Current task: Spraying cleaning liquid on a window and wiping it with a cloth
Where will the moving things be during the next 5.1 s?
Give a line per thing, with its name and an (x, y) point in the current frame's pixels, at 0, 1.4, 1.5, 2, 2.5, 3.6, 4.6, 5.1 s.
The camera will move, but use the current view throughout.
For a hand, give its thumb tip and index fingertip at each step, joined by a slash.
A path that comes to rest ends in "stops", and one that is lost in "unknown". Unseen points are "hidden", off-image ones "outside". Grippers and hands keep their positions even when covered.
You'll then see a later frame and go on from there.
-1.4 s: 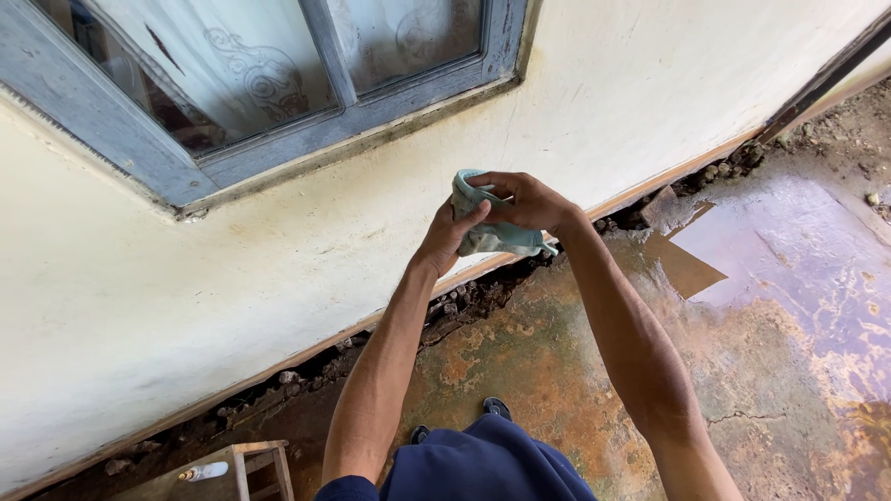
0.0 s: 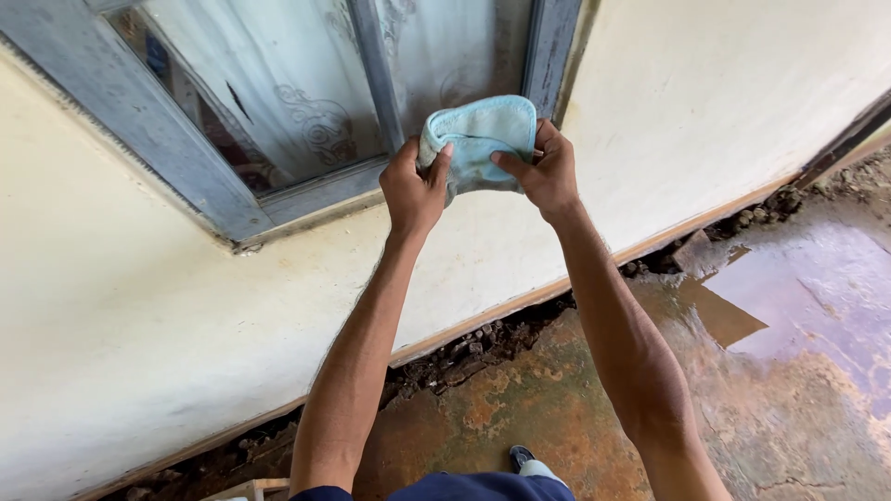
light blue cleaning cloth: (477, 145) (494, 37) (491, 37) (467, 83) (473, 35) (454, 54) outside (465, 14)
left hand: (446, 145)/(433, 141) (487, 61)/(490, 23) (501, 67)/(490, 19) (467, 107)/(465, 71) (470, 67)/(468, 24) (450, 82)/(446, 44) (458, 23)/outside (457, 42)/outside
right hand: (489, 155)/(514, 141) (503, 54)/(492, 20) (494, 62)/(489, 19) (473, 105)/(471, 71) (480, 62)/(477, 23) (456, 81)/(454, 44) (466, 18)/outside (467, 34)/outside

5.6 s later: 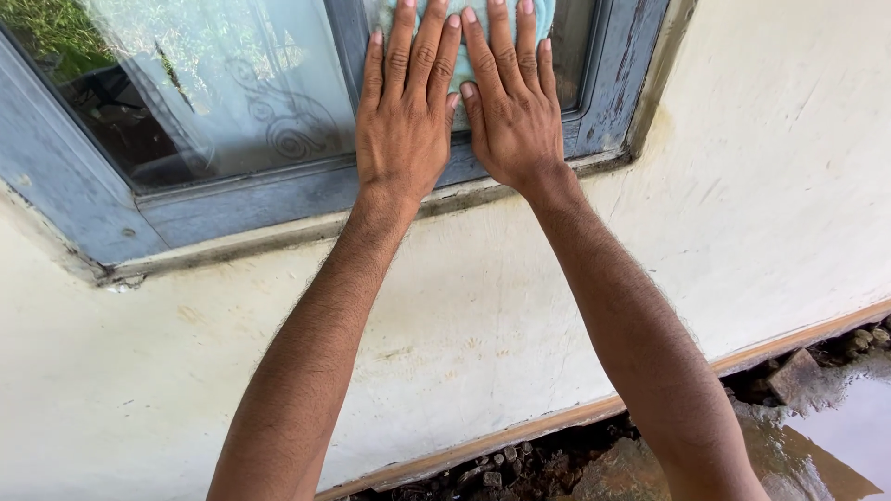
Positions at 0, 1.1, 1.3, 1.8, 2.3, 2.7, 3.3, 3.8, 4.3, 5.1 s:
light blue cleaning cloth: (464, 45) outside outside (458, 83) outside outside outside (455, 85) outside outside
left hand: (460, 92)/(455, 12) outside (469, 9)/outside (452, 127)/(450, 58) (466, 45)/outside outside (468, 45)/outside (450, 129)/(446, 67) outside outside
right hand: (468, 83)/(470, 20) outside outside (464, 118)/(465, 63) (474, 29)/outside outside (478, 26)/outside (457, 125)/(458, 68) outside outside

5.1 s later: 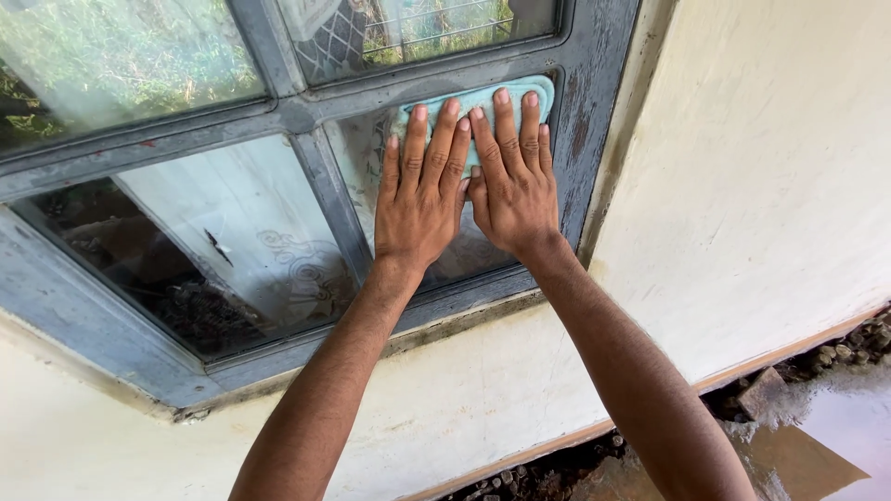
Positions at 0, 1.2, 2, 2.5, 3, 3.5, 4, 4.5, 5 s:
light blue cleaning cloth: (471, 134) (453, 234) (472, 148) (468, 183) (449, 257) (449, 211) (461, 156) (461, 208) (450, 259)
left hand: (471, 171)/(468, 119) (454, 260)/(451, 227) (471, 185)/(463, 129) (464, 215)/(462, 173) (445, 278)/(444, 250) (450, 237)/(446, 201) (459, 192)/(458, 144) (455, 240)/(454, 202) (449, 280)/(445, 254)
right hand: (479, 167)/(477, 114) (459, 252)/(454, 219) (480, 180)/(476, 126) (472, 206)/(466, 164) (452, 277)/(448, 248) (455, 234)/(450, 197) (467, 185)/(463, 136) (461, 233)/(458, 195) (452, 278)/(449, 248)

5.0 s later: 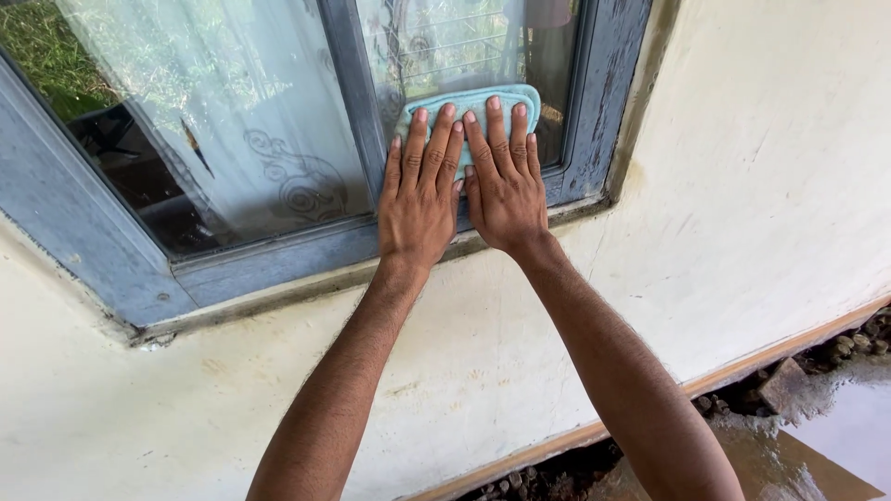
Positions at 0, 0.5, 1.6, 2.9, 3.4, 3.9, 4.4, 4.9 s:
light blue cleaning cloth: (466, 136) (487, 15) (467, 97) outside (449, 149) (462, 104) outside outside
left hand: (463, 171)/(462, 121) (481, 67)/outside (463, 141)/(459, 80) (432, 52)/outside (445, 189)/(440, 139) (460, 146)/(457, 89) (498, 42)/outside (503, 43)/outside
right hand: (468, 167)/(466, 117) (492, 61)/outside (470, 132)/(473, 77) (438, 35)/outside (451, 180)/(446, 132) (467, 138)/(462, 85) (509, 30)/outside (510, 32)/outside

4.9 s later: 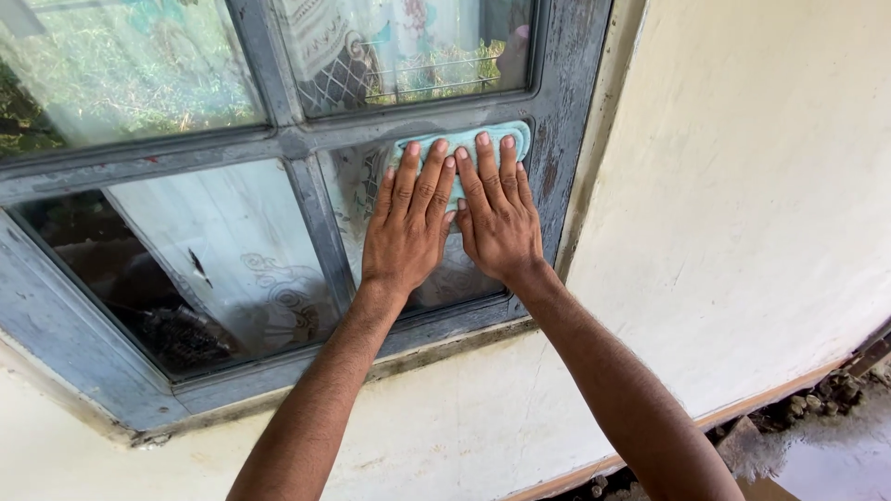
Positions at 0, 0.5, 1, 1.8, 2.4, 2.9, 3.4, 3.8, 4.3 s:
light blue cleaning cloth: (457, 170) (459, 208) (460, 274) (457, 178) (460, 201) (463, 228) (465, 267) (462, 279) (463, 221)
left hand: (456, 206)/(455, 159) (456, 246)/(454, 203) (460, 302)/(459, 271) (460, 214)/(458, 166) (460, 239)/(457, 195) (459, 259)/(461, 221) (460, 296)/(457, 261) (462, 304)/(460, 271) (460, 249)/(458, 211)
right hand: (462, 198)/(459, 151) (466, 238)/(463, 199) (462, 294)/(461, 263) (463, 204)/(460, 159) (462, 227)/(461, 185) (465, 251)/(464, 213) (469, 291)/(467, 257) (469, 301)/(468, 267) (469, 245)/(466, 207)

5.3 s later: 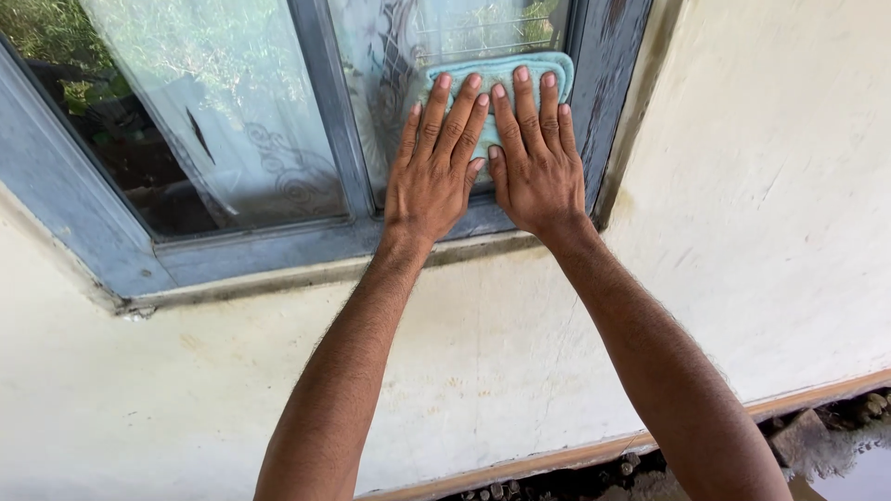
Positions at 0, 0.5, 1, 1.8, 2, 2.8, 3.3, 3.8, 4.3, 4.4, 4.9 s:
light blue cleaning cloth: (493, 111) (487, 130) outside (497, 58) (492, 120) (492, 19) outside (489, 105) (487, 124) (488, 92) outside
left hand: (483, 157)/(485, 95) (476, 170)/(479, 112) (484, 69)/outside (487, 111)/(491, 38) (483, 163)/(488, 103) (484, 80)/outside (491, 42)/outside (482, 150)/(483, 90) (482, 156)/(484, 103) (484, 131)/(486, 74) (483, 44)/outside
right hand: (495, 147)/(498, 89) (487, 160)/(489, 107) (499, 43)/outside (499, 98)/(505, 33) (495, 155)/(502, 100) (494, 63)/outside (505, 27)/outside (494, 142)/(498, 87) (490, 152)/(489, 98) (493, 126)/(491, 67) (496, 25)/outside

